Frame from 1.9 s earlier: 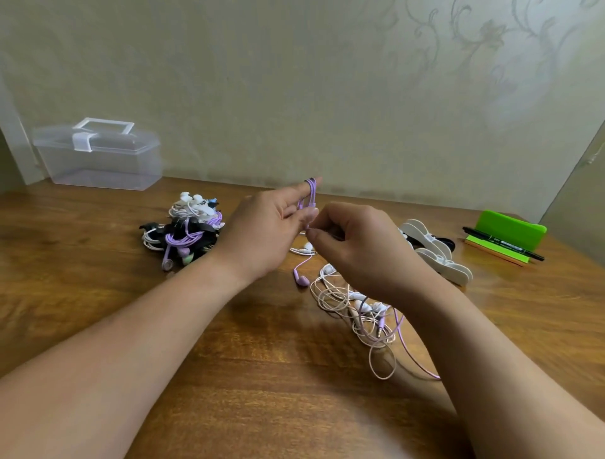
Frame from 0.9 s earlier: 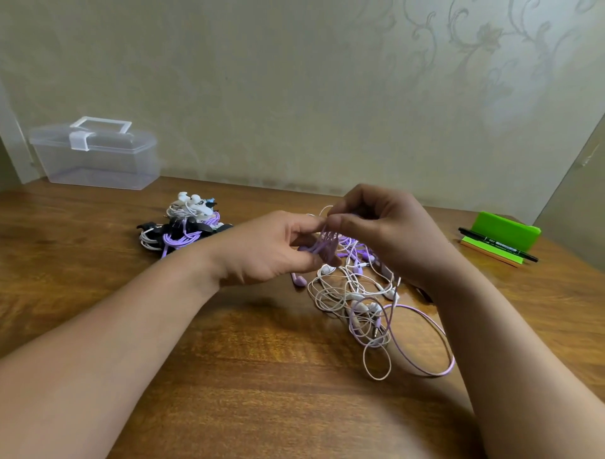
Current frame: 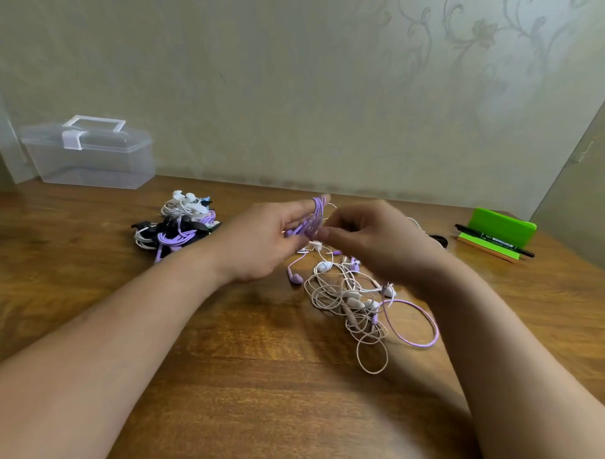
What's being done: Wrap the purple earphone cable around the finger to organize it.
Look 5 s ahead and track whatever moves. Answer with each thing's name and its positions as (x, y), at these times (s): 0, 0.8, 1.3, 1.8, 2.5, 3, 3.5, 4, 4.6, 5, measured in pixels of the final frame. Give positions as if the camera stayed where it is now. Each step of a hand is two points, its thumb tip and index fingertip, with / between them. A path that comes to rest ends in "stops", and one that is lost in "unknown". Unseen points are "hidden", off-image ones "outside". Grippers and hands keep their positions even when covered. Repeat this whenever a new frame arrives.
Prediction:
purple earphones: (313, 219) (293, 173) (319, 226) (325, 215) (319, 215) (311, 183) (309, 210) (329, 217) (321, 230) (314, 228)
white cable organizer: (444, 263) (444, 263) (444, 263) (444, 263) (444, 263) (444, 263) (444, 263) (444, 263) (444, 263) (428, 256)
left hand: (304, 237)/(326, 201) (294, 197)/(301, 149) (311, 227)/(336, 228) (323, 218)/(354, 205) (320, 231)/(337, 217) (312, 200)/(330, 162) (306, 235)/(321, 194) (329, 231)/(354, 227) (319, 204)/(316, 237) (316, 207)/(311, 237)
right hand: (320, 230)/(328, 244) (308, 226)/(307, 244) (326, 215)/(334, 221) (336, 202)/(334, 214) (334, 211)/(336, 212) (328, 208)/(318, 223) (325, 222)/(326, 233) (337, 199)/(331, 201) (328, 198)/(323, 217) (435, 241)/(428, 250)

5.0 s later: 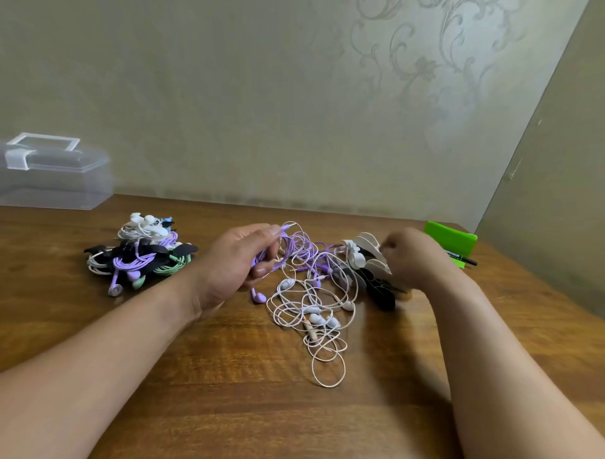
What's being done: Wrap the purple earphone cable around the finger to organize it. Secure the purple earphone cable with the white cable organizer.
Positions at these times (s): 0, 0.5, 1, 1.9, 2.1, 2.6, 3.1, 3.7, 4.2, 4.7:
purple earphones: (274, 248) (278, 252) (257, 222) (287, 226) (283, 226) (252, 226) (252, 230) (267, 241) (269, 255) (261, 260)
white cable organizer: (383, 270) (393, 286) (293, 253) (292, 252) (282, 247) (262, 236) (267, 237) (289, 240) (291, 247) (283, 254)
left hand: (275, 228)/(272, 257) (278, 231)/(276, 260) (253, 204)/(256, 232) (278, 219)/(273, 254) (272, 218)/(262, 251) (257, 210)/(254, 237) (264, 220)/(252, 242) (272, 219)/(269, 240) (277, 213)/(277, 249) (274, 226)/(285, 236)
right hand: (390, 255)/(384, 263) (385, 282)/(393, 283) (286, 246)/(283, 247) (288, 232)/(278, 237) (286, 234)/(280, 224) (276, 242)/(277, 219) (273, 246)/(271, 236) (286, 217)/(280, 231) (281, 244)/(290, 244) (275, 228)/(286, 243)

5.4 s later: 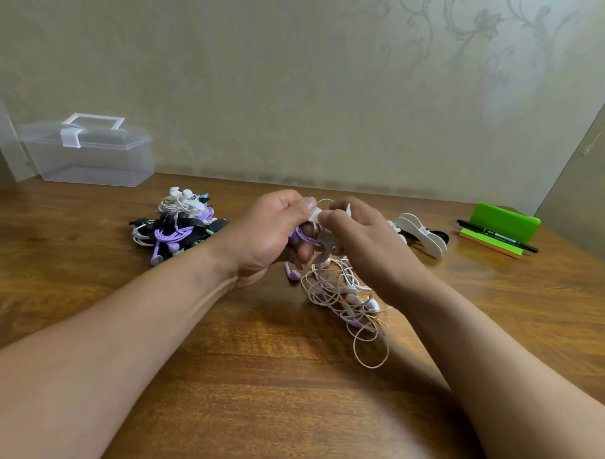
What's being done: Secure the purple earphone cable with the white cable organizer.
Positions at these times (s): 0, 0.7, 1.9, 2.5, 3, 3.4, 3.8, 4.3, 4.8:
purple earphones: (302, 235) (322, 201) (334, 202) (336, 215) (324, 215) (318, 231) (320, 230) (305, 262) (331, 245)
white cable organizer: (323, 231) (334, 213) (345, 196) (342, 201) (334, 204) (319, 215) (323, 213) (300, 243) (328, 235)
left hand: (313, 203)/(312, 225) (316, 196)/(329, 201) (342, 214)/(337, 179) (315, 199)/(306, 206) (303, 186)/(297, 184) (289, 198)/(289, 192) (280, 194)/(282, 189) (303, 212)/(310, 209) (322, 228)/(324, 234)
right hand: (324, 211)/(318, 224) (314, 212)/(334, 214) (349, 185)/(337, 174) (353, 188)/(336, 176) (340, 191)/(326, 188) (329, 201)/(310, 201) (330, 198)/(316, 205) (307, 229)/(296, 228) (330, 205)/(324, 210)

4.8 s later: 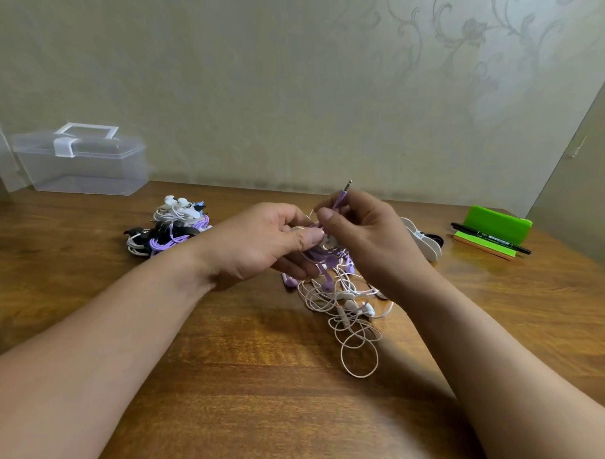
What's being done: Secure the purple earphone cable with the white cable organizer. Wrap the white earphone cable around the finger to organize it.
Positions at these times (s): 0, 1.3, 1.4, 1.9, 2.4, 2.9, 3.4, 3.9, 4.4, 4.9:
purple earphones: (327, 252) (310, 210) (307, 209) (293, 228) (209, 229) (206, 223) stops
white cable organizer: (324, 241) (309, 209) (308, 212) (300, 209) (213, 217) (194, 218) stops
white earphones: (323, 293) (323, 293) (323, 293) (323, 293) (323, 293) (323, 293) (331, 287) (301, 193) (267, 159) (246, 142)
left hand: (318, 234)/(320, 240) (311, 207)/(323, 214) (303, 214)/(318, 218) (306, 209)/(308, 228) (223, 221)/(204, 209) (305, 246)/(309, 236) (330, 298)/(322, 289) (296, 193)/(302, 192) (244, 138)/(264, 159) (229, 127)/(232, 138)
right hand: (325, 212)/(320, 216) (327, 214)/(319, 214) (322, 220)/(319, 222) (306, 220)/(321, 236) (300, 224)/(312, 236) (335, 204)/(338, 220) (376, 202)/(373, 229) (365, 192)/(336, 207) (379, 179)/(365, 196) (398, 159)/(418, 189)

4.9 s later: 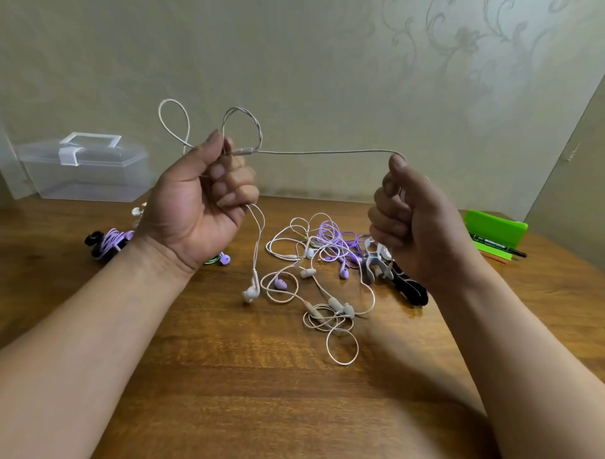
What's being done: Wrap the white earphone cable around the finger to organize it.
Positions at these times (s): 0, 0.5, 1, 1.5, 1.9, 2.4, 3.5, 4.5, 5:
white earphones: (241, 151) (250, 164) (307, 213) (316, 217) (322, 220) (271, 186) (303, 285) (317, 251) (313, 246)
left hand: (225, 137)/(227, 147) (241, 153)/(240, 164) (299, 203)/(294, 210) (302, 213)/(311, 217) (258, 178)/(249, 204) (201, 143)/(209, 177) (321, 218)/(296, 234) (309, 246)/(304, 264) (307, 240)/(297, 248)
right hand: (388, 166)/(408, 194) (428, 217)/(322, 281) (299, 235)/(300, 255) (339, 221)/(339, 222) (412, 195)/(414, 192) (337, 322)/(321, 334) (302, 245)/(291, 256) (331, 222)/(339, 251) (327, 232)/(323, 254)

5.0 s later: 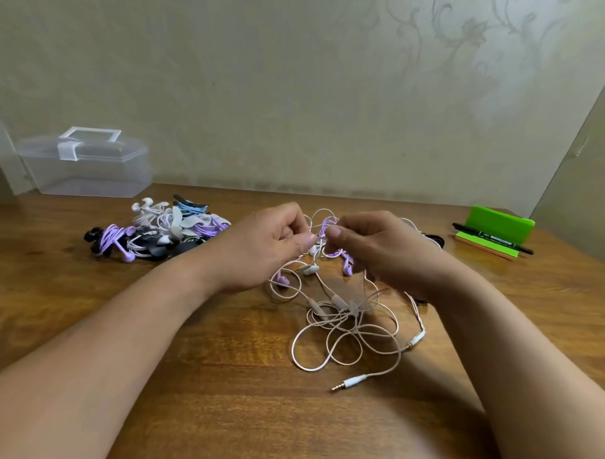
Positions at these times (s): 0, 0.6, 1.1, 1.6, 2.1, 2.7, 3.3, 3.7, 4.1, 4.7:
white earphones: (317, 242) (320, 225) (300, 214) (313, 232) (325, 243) (298, 202) (320, 252) (307, 204) (314, 222) (327, 227)
left hand: (310, 236)/(301, 244) (319, 234)/(345, 213) (299, 220)/(308, 183) (302, 244)/(327, 230) (319, 262)/(343, 242) (298, 212)/(308, 173) (322, 267)/(344, 253) (308, 216)/(327, 177) (308, 240)/(333, 198) (324, 243)/(356, 206)
right hand: (331, 228)/(327, 250) (337, 210)/(328, 223) (321, 229)/(316, 236) (330, 223)/(321, 224) (343, 211)/(338, 206) (317, 238)/(309, 253) (338, 223)/(335, 218) (317, 227)/(307, 244) (316, 244)/(321, 259) (337, 216)/(332, 220)

